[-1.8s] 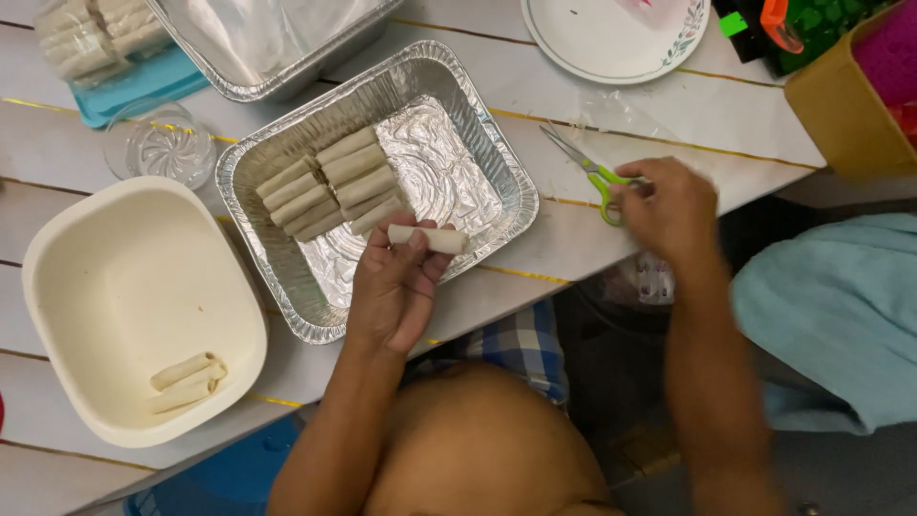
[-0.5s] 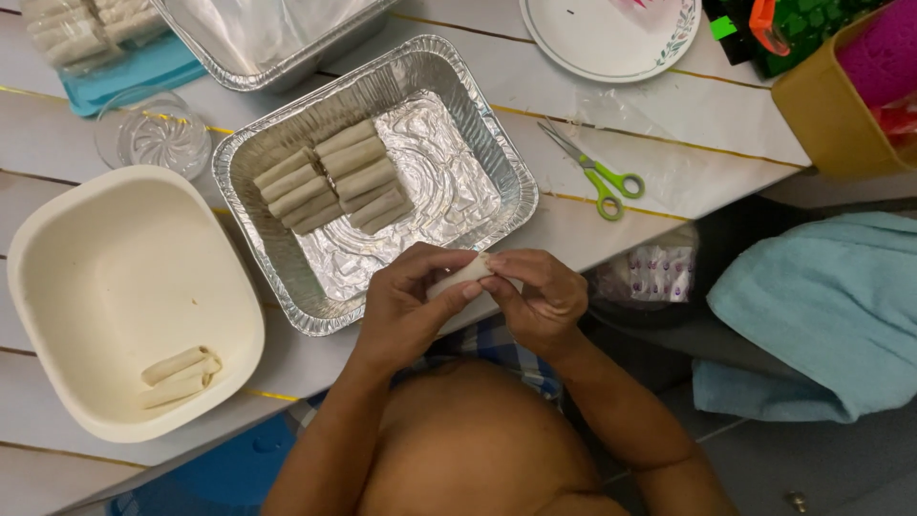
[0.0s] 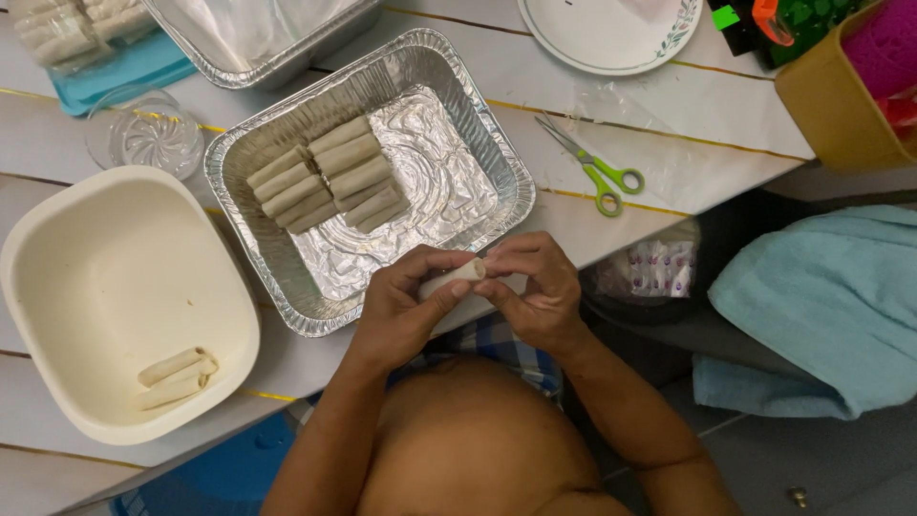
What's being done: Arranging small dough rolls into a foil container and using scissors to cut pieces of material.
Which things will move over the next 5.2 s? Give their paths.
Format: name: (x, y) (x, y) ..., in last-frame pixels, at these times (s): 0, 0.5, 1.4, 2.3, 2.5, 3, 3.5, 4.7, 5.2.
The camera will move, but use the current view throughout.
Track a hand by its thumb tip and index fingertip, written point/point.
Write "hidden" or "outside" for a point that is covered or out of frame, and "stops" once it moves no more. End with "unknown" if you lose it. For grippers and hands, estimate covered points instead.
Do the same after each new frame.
small pale dough roll: (453, 278) (453, 282) (454, 287) (455, 285) (454, 285) (440, 280) (421, 277) (411, 284) (409, 284)
left hand: (468, 286)/(469, 257) (471, 283)/(476, 265) (474, 296)/(472, 267) (478, 290)/(473, 266) (479, 290)/(477, 268) (461, 291)/(446, 250) (432, 290)/(420, 257) (424, 284)/(428, 265) (424, 284)/(430, 264)
right hand: (478, 283)/(487, 266) (477, 281)/(478, 273) (485, 291)/(490, 272) (478, 283)/(483, 272) (481, 279)/(483, 276) (462, 305)/(469, 241) (449, 290)/(443, 257) (434, 282)/(441, 273) (441, 279)/(445, 271)

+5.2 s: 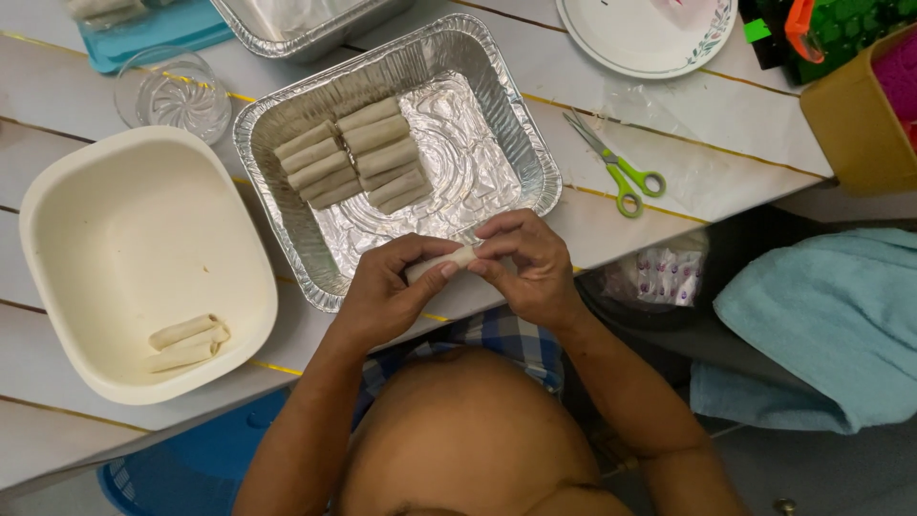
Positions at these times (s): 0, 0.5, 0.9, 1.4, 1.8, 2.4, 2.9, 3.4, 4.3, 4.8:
small pale dough roll: (441, 264) (439, 260) (443, 266) (441, 262) (426, 243) (410, 223) (406, 182) (395, 182) (409, 173) (418, 176)
left hand: (456, 264)/(462, 245) (449, 260)/(455, 242) (457, 275)/(459, 239) (451, 265)/(452, 243) (415, 253)/(417, 231) (400, 240)/(391, 214) (371, 223)/(346, 184) (363, 211)/(340, 175) (392, 185)/(389, 166) (406, 190)/(408, 172)
right hand: (474, 261)/(478, 253) (474, 273)/(486, 239) (463, 276)/(460, 251) (457, 269)/(454, 245) (439, 254)/(438, 231) (430, 230)/(426, 203) (419, 194)/(415, 171) (408, 190)/(404, 169) (435, 181)/(433, 145) (427, 188)/(423, 165)

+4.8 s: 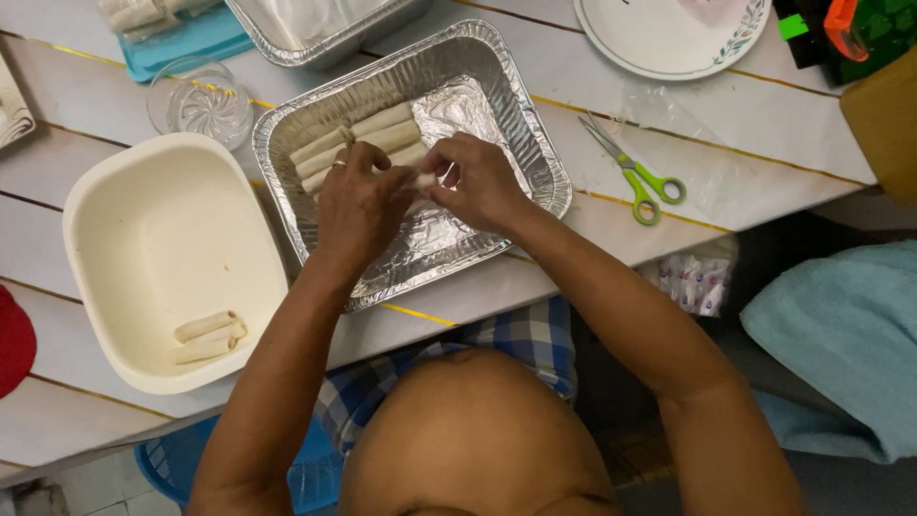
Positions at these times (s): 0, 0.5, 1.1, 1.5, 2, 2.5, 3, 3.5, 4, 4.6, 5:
small pale dough roll: (420, 181) (430, 225) (447, 256) (451, 256) (452, 256) (451, 260) (451, 258) (450, 257) (459, 263) stops
left hand: (409, 195)/(410, 177) (444, 235)/(432, 212) (465, 270)/(463, 237) (462, 268)/(467, 243) (461, 265)/(467, 245) (468, 264)/(472, 244) (467, 261)/(467, 236) (461, 260)/(467, 239) (468, 264)/(478, 244) (476, 272)/(480, 246) (478, 265)/(479, 247)
right hand: (429, 193)/(425, 170) (461, 242)/(473, 203) (463, 257)/(468, 243) (464, 259)/(469, 250) (470, 263)/(474, 251) (477, 261)/(476, 254) (473, 264)/(476, 251) (484, 266)/(485, 246) (496, 260)/(489, 233) (488, 264)/(484, 238) (497, 254)/(501, 232)

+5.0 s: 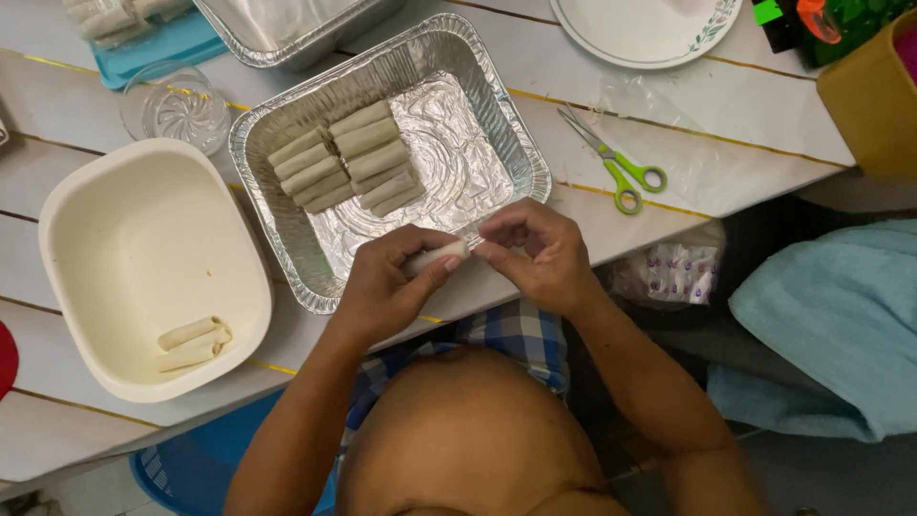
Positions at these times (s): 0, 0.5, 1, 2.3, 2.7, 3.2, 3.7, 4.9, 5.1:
green-handled scissors: (606, 153) (606, 153) (606, 153) (628, 194) (653, 201) (561, 255) stops
small pale dough roll: (437, 258) (442, 254) (437, 242) (460, 224) (474, 218) (509, 207) (511, 203) (509, 210) (517, 209)
left hand: (457, 259)/(459, 242) (458, 255)/(456, 236) (454, 247)/(458, 228) (481, 229)/(477, 206) (494, 222)/(490, 199) (531, 212)/(532, 192) (533, 208)/(529, 188) (533, 222)/(524, 192) (542, 218)/(534, 193)
right hand: (477, 248)/(480, 226) (464, 249)/(464, 239) (516, 230)/(512, 218) (644, 238)/(661, 216) (661, 257)/(664, 222) (570, 314)/(551, 273) (560, 314)/(541, 275) stops

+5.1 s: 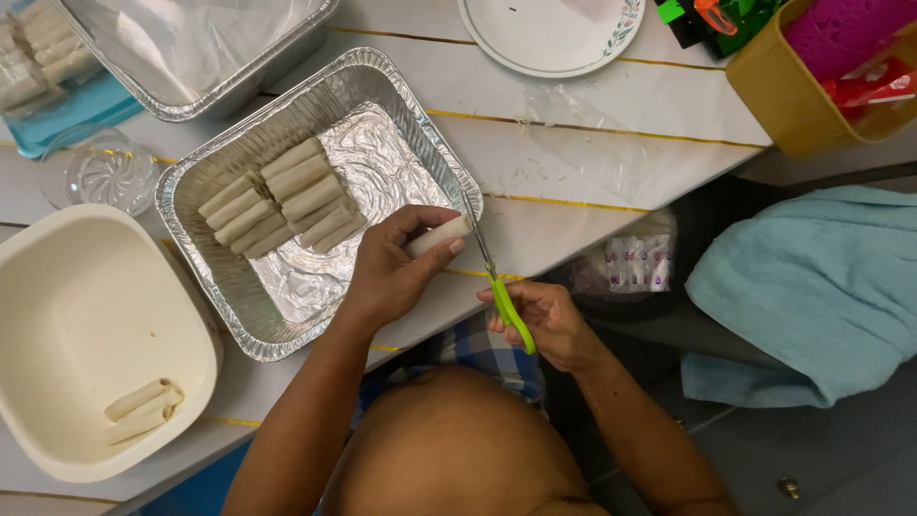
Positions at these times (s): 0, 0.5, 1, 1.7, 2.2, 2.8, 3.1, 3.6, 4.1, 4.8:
small pale dough roll: (438, 235) (447, 233) (446, 233) (454, 232) (459, 231) (457, 232) (455, 230) (452, 229) stops
left hand: (463, 242)/(454, 217) (468, 238)/(462, 216) (468, 239)/(463, 216) (472, 239)/(469, 216) (479, 233)/(478, 224) (477, 229)/(478, 223) (473, 230)/(477, 222) stops

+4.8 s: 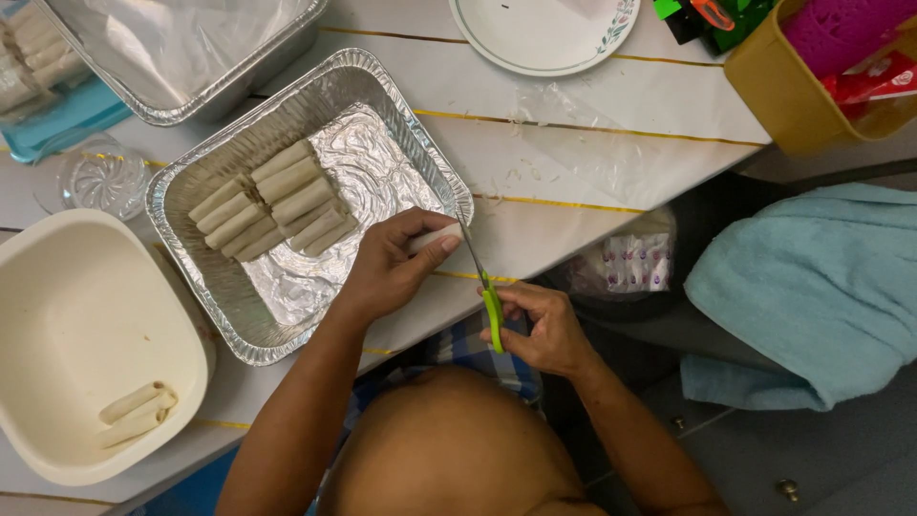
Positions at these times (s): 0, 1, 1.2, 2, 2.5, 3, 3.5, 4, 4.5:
green-handled scissors: (484, 278) (485, 278) (485, 278) (494, 271) (482, 273) (483, 271) (506, 259) (504, 266) (495, 273)
left hand: (456, 237)/(461, 228) (458, 237)/(465, 227) (459, 236)/(467, 229) (455, 235)/(463, 228) (452, 235)/(460, 228) (454, 235)/(462, 228) (445, 233)/(452, 210) (442, 238)/(436, 217) (448, 235)/(446, 220)
right hand: (476, 336)/(479, 295) (474, 335)/(476, 291) (475, 334)/(477, 291) (491, 334)/(486, 291) (478, 327)/(484, 283) (478, 319)/(482, 283) (496, 319)/(493, 277) (496, 327)/(493, 285) (492, 335)/(484, 293)

